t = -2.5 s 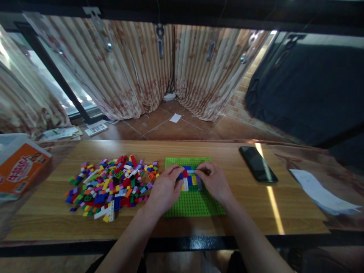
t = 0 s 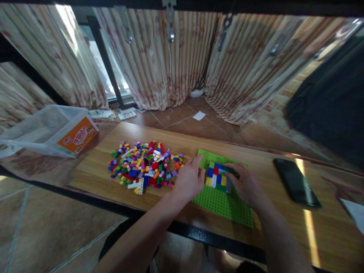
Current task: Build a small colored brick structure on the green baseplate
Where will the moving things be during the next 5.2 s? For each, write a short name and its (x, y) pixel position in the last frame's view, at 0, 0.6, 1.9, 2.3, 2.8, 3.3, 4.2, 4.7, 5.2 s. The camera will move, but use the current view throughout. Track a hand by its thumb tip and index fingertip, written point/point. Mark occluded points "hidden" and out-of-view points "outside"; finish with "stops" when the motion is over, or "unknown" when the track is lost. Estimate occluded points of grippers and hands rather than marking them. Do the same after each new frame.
green baseplate with brick structure: (223, 186) (224, 182) (216, 179) stops
left hand: (202, 170)/(205, 157) (183, 154)/(184, 146) (171, 148)/(171, 140) (168, 147)/(169, 140) (171, 149)/(172, 142) (145, 139)/(144, 133) (138, 139)/(138, 134) (143, 140)/(142, 134) (186, 159)/(190, 153)
right hand: (226, 171)/(222, 167) (234, 172)/(235, 168) (223, 164)/(220, 163) (178, 182)/(177, 178) (181, 179)/(179, 177) (184, 179)/(181, 177) (179, 167)/(174, 161) (175, 167)/(170, 167) (202, 158)/(198, 155)

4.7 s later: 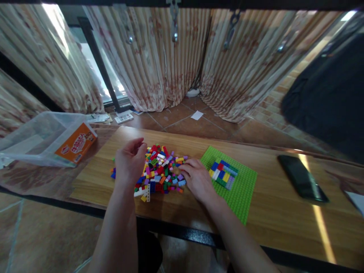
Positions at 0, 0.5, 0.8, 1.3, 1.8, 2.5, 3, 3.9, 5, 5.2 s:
green baseplate with brick structure: (225, 180) (225, 180) (228, 181) (228, 182) (233, 184) stops
small orange brick: hidden (211, 159) (242, 156) (254, 166) (244, 176) stops
left hand: (147, 145)/(145, 139) (193, 162)/(196, 155) (215, 179)/(218, 166) (225, 186)/(224, 173) (231, 191)/(227, 179) (230, 191)/(227, 180) (229, 191)/(228, 181) (228, 191)/(229, 177) (239, 197)/(237, 179) (238, 194)/(236, 175)
right hand: (181, 170)/(176, 171) (209, 160)/(204, 157) (238, 158)/(236, 156) (250, 166)/(249, 166) (242, 175)/(240, 176) (240, 174)/(240, 176) (239, 174)/(241, 175) (236, 174)/(242, 176) (237, 173)/(239, 175) (241, 169)/(241, 176)

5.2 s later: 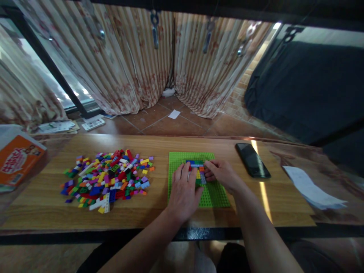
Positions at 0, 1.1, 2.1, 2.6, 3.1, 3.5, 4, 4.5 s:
dark blue brick: hidden hidden hidden hidden (136, 174) (204, 165) (205, 175) (205, 175)
left hand: (199, 186)/(197, 169) (180, 172)/(179, 160) (92, 151)/(93, 147) (66, 157)/(68, 153) (105, 154)/(105, 150) (178, 177)/(182, 174) (202, 187)/(201, 174) (206, 194)/(203, 174)
right hand: (203, 163)/(203, 169) (197, 169)/(202, 171) (127, 200)/(122, 194) (112, 204)/(110, 193) (133, 177)/(130, 172) (205, 160)/(200, 157) (206, 172)/(203, 170) (204, 171)/(203, 171)

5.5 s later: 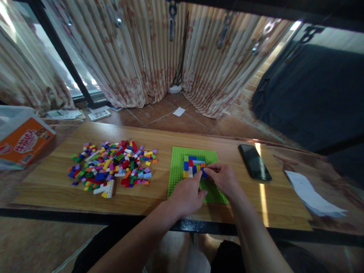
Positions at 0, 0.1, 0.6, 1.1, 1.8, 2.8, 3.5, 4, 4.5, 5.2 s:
left hand: (205, 192)/(203, 174) (205, 192)/(203, 174) (205, 192)/(203, 173) (205, 191)/(200, 171) (203, 194)/(204, 173) (206, 195)/(204, 171) (202, 185)/(200, 187) (188, 178)/(187, 180) (143, 166)/(143, 168) (103, 143)/(108, 144)
right hand: (203, 168)/(204, 169) (203, 168)/(204, 170) (203, 168)/(204, 171) (203, 168)/(203, 173) (201, 165)/(204, 173) (203, 162)/(205, 174) (202, 158)/(203, 164) (188, 161)/(189, 166) (193, 158)/(192, 164) (106, 202)/(109, 192)

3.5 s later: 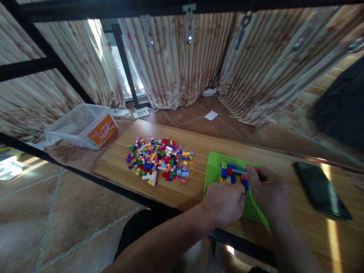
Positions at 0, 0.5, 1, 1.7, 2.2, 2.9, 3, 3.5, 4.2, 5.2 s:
long white brick: (154, 177) (154, 177) (154, 179) (155, 181) (156, 175) (203, 161) (208, 162) (222, 166) (224, 167) (237, 174)
left hand: (245, 197)/(241, 198) (230, 185)/(227, 186) (185, 163)/(185, 165) (159, 138)/(161, 139) (159, 139)/(161, 141) (206, 164)/(207, 168) (213, 165)/(211, 171) (230, 171)/(225, 174) (230, 166)/(226, 161) (222, 168)/(225, 168)
right hand: (248, 167)/(246, 174) (232, 167)/(230, 173) (238, 166)/(234, 172) (152, 187)/(154, 180) (156, 179)/(155, 177) (206, 165)/(203, 163) (211, 167)/(208, 166) (225, 175)/(221, 173) (228, 176)/(228, 169) (246, 177)/(241, 177)

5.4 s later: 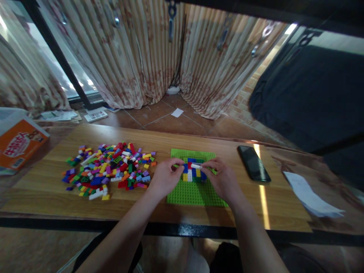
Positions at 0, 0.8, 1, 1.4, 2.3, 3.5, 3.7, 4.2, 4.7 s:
left hand: (183, 167)/(187, 166) (186, 170)/(191, 169) (186, 173)/(191, 169) (187, 175)/(190, 169) (188, 179)/(191, 168) (187, 175)/(189, 167) (181, 168)/(182, 160) (181, 167)/(185, 164) (159, 158)/(164, 155)
right hand: (203, 167)/(200, 168) (200, 168)/(195, 172) (199, 168)/(196, 173) (201, 169)/(196, 172) (199, 167)/(201, 171) (206, 157)/(205, 169) (211, 152)/(209, 163) (191, 161)/(193, 167) (179, 164)/(183, 172)

